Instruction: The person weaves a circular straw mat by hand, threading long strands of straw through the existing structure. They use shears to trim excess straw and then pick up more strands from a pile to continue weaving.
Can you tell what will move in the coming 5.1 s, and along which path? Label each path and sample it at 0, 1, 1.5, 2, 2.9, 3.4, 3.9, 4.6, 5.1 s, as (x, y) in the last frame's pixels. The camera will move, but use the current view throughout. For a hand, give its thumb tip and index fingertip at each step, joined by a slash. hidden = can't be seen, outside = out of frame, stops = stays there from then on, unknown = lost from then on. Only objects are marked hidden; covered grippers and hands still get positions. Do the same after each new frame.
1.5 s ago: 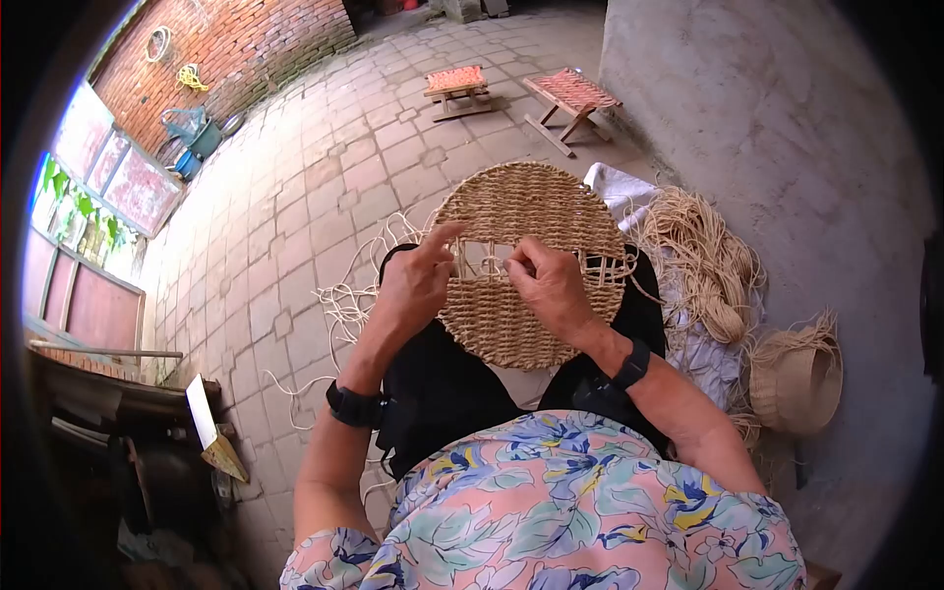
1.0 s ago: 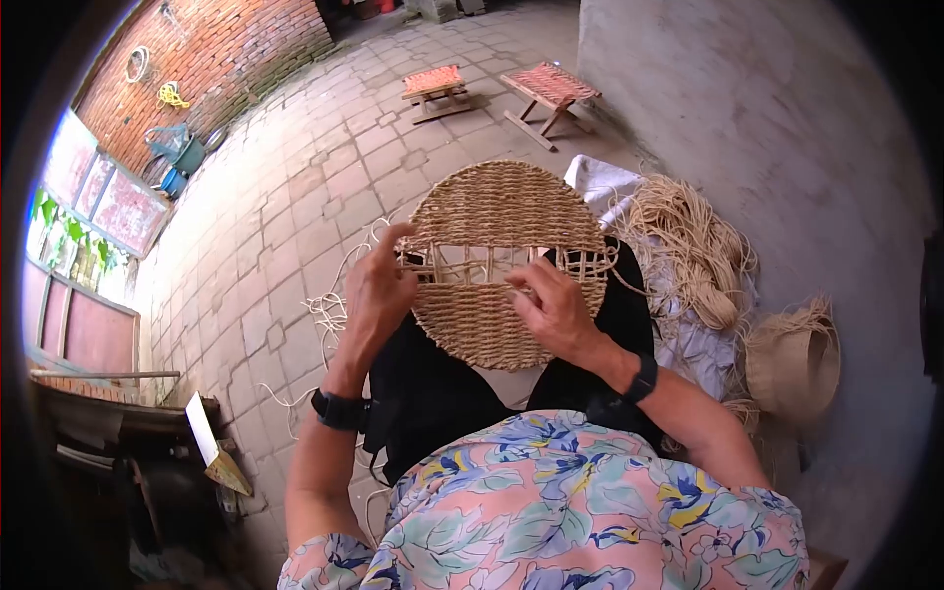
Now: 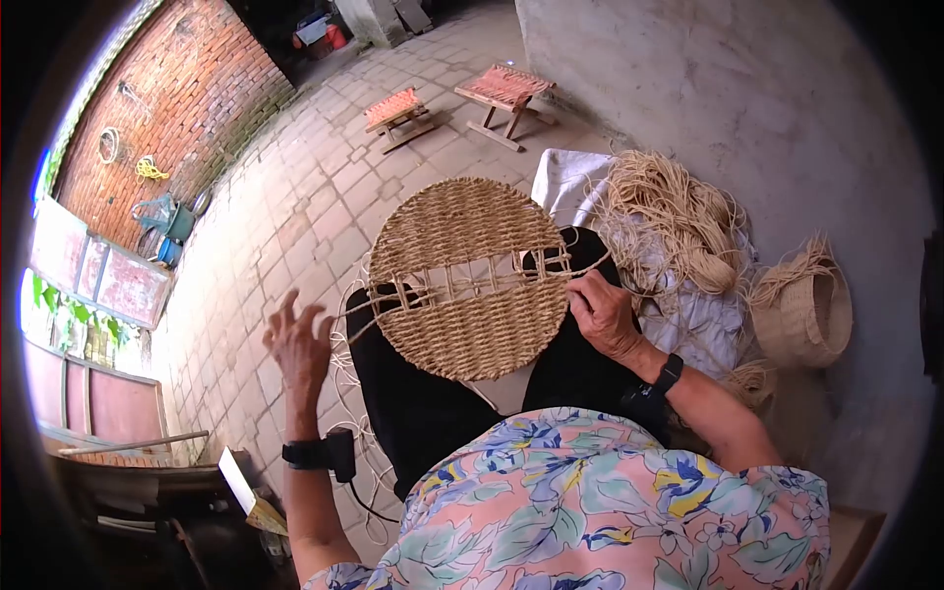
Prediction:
round woven straw mat: (469, 277) (468, 279) (470, 278) (472, 279) (468, 278) (456, 283) (447, 285) (441, 275) (433, 281)
long straw weaving strands: (369, 302) (385, 303) (342, 313) (355, 333) (492, 291) (370, 320) (372, 315) (376, 309) (378, 306)
left hand: (327, 318)/(317, 309) (363, 310)/(361, 300) (296, 330)/(283, 312) (201, 384)/(202, 393) (470, 303)/(481, 290) (364, 329)/(362, 319) (367, 316)/(364, 321) (376, 312)/(372, 313) (375, 311)/(379, 311)
right hand: (576, 292)/(573, 286) (589, 271)/(592, 270) (591, 268)/(591, 262) (592, 269)/(600, 265) (534, 294)/(519, 283) (431, 304)/(417, 298) (433, 303)/(423, 300) (403, 313)/(390, 306) (395, 305)/(389, 303)

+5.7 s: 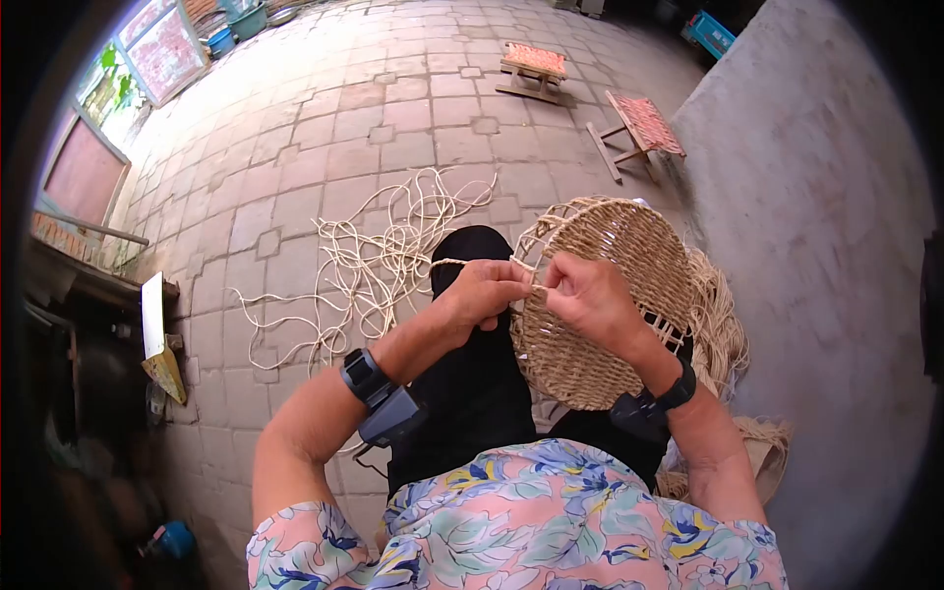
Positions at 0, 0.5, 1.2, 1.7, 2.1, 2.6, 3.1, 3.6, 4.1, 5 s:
round woven straw mat: (602, 301) (624, 306) (622, 309) (616, 309) (619, 310) (627, 315) (623, 313) (614, 312) (620, 312) (622, 313)
long straw weaving strands: (531, 283) (550, 289) (611, 307) (727, 348) (705, 328) (553, 286) (533, 281) (663, 346) (581, 310) (581, 300)
left hand: (533, 288)/(534, 293) (534, 288)/(534, 291) (546, 295)/(544, 284) (526, 271)/(519, 274) (531, 278)/(519, 279) (535, 277)/(527, 258) (535, 289)/(522, 262) (525, 295)/(517, 261) (530, 295)/(528, 263) (539, 298)/(525, 264)
right hand: (550, 299)/(549, 288) (581, 292)/(582, 287) (664, 320)/(660, 296) (763, 374)/(746, 387) (696, 325)/(698, 328) (586, 301)/(584, 289) (546, 298)/(547, 288) (723, 363)/(719, 358) (633, 389)/(609, 370) (643, 293)/(612, 307)

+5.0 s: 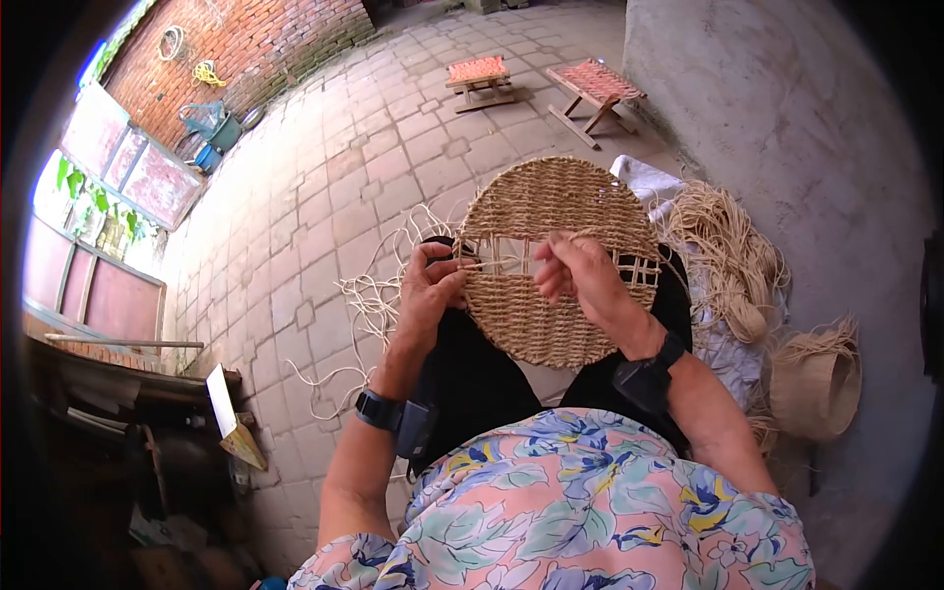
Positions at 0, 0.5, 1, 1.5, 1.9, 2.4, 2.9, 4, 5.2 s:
long straw weaving strands: (504, 263) (528, 256) (511, 249) (545, 242) (592, 219) (553, 247) (582, 257) (399, 241) (607, 272)
left hand: (465, 274)/(451, 252) (503, 266)/(499, 263) (491, 269)/(492, 265) (503, 272)/(502, 269) (555, 269)/(555, 267) (548, 273)/(553, 269) (547, 276)/(553, 272) (291, 170)/(308, 166) (592, 278)/(588, 274)
right hand: (557, 233)/(537, 258) (557, 240)/(550, 245) (517, 258)/(513, 257) (589, 261)/(590, 252) (630, 237)/(624, 241) (563, 253)/(565, 248) (606, 265)/(613, 249) (607, 268)/(608, 263) (633, 270)/(636, 271)

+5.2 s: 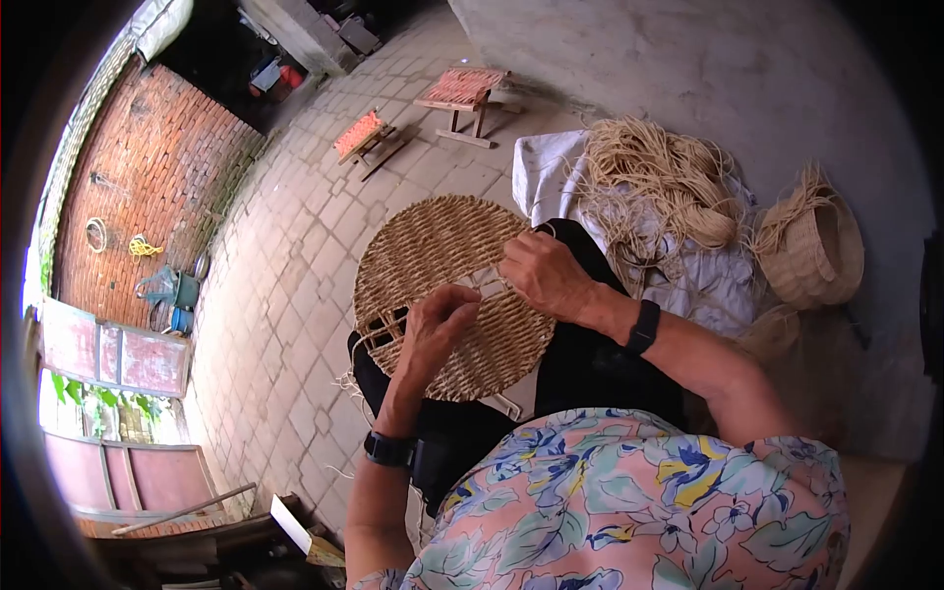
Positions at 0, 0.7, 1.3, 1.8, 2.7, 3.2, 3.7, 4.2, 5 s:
long straw weaving strands: (490, 291) (540, 252) (539, 253) (565, 259) (543, 256) (557, 258) (585, 265) (562, 264) (540, 253)
left hand: (473, 307)/(474, 302) (521, 256)/(520, 258) (536, 265)/(528, 269) (508, 251)/(505, 240) (483, 309)/(485, 299) (491, 311)/(490, 299) (507, 335)/(511, 327) (534, 296)/(537, 273) (533, 287)/(538, 265)
right hand: (517, 273)/(522, 271) (557, 245)/(560, 238) (551, 266)/(549, 262) (586, 256)/(592, 254) (566, 258)/(563, 251) (578, 248)/(574, 239) (686, 217)/(684, 211) (578, 261)/(587, 256) (560, 273)/(563, 268)

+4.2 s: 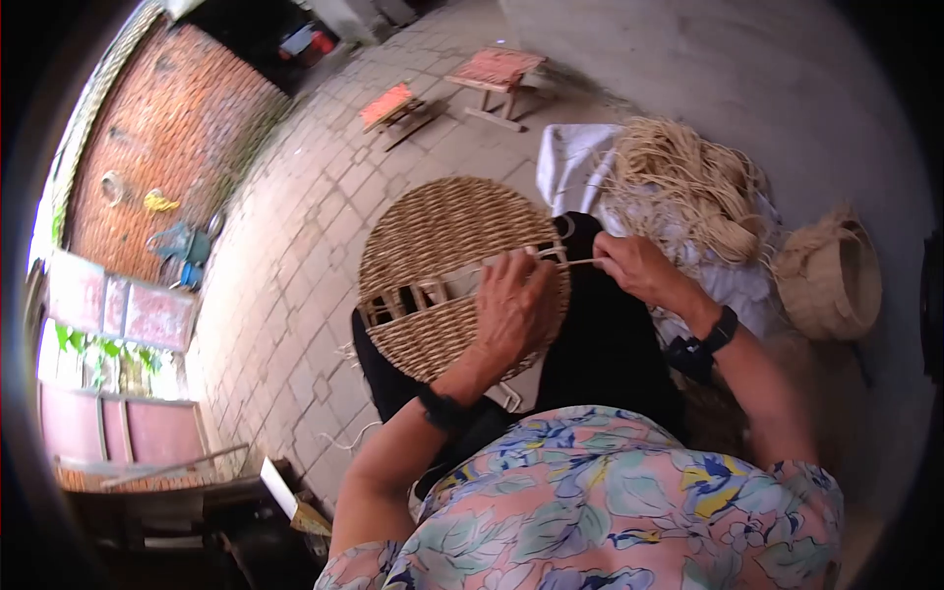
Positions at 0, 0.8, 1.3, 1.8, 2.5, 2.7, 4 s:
long straw weaving strands: (581, 261) (560, 248) (570, 247) (543, 243) (543, 246) (575, 253) (492, 274)
left hand: (548, 291)/(554, 268) (548, 282)/(556, 260) (547, 250)/(545, 249) (527, 246)/(529, 239) (527, 263)/(532, 216) (520, 263)/(515, 231) (474, 282)/(490, 236)
right hand: (598, 261)/(607, 257) (577, 272)/(582, 267) (585, 253)/(589, 246) (563, 252)/(571, 250) (560, 254)/(568, 242) (591, 225)/(602, 216) (504, 275)/(505, 271)

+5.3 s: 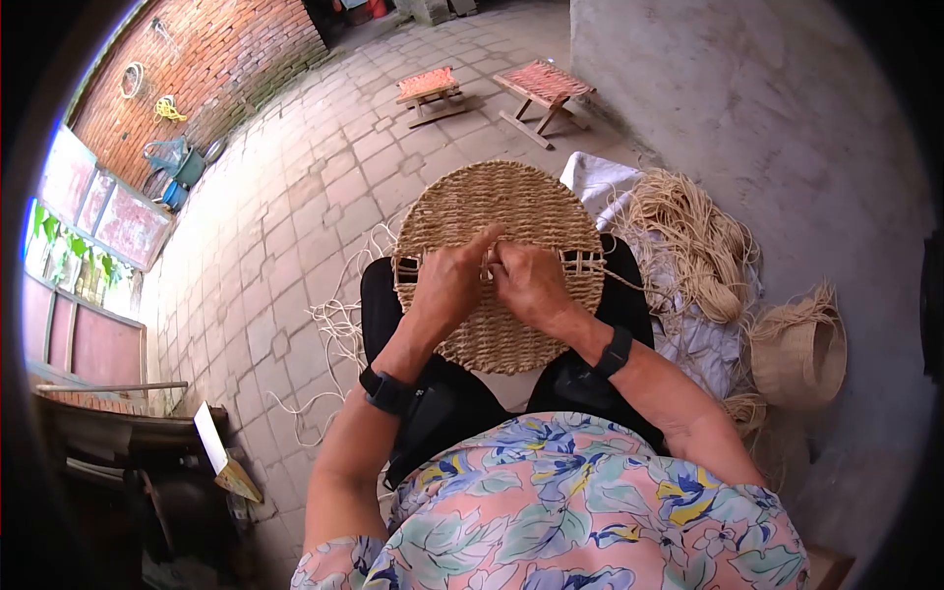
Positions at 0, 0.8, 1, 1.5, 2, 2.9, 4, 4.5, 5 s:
long straw weaving strands: (488, 265) (439, 275) (441, 272) (423, 275) (303, 328) (423, 263) (398, 275) (402, 272) (392, 271)
left hand: (476, 265)/(495, 230) (405, 270)/(399, 229) (415, 272)/(435, 226) (399, 281)/(403, 251) (207, 339)/(222, 354) (417, 270)/(418, 261) (395, 277)/(386, 286) (399, 279)/(411, 287) (402, 280)/(405, 279)
right hand: (495, 266)/(501, 264) (468, 267)/(470, 265) (458, 261)/(466, 260) (512, 320)/(512, 315) (526, 321)/(530, 319) (608, 269)/(594, 262) (593, 265)/(586, 260) (427, 269)/(419, 264) (401, 289)/(411, 278)

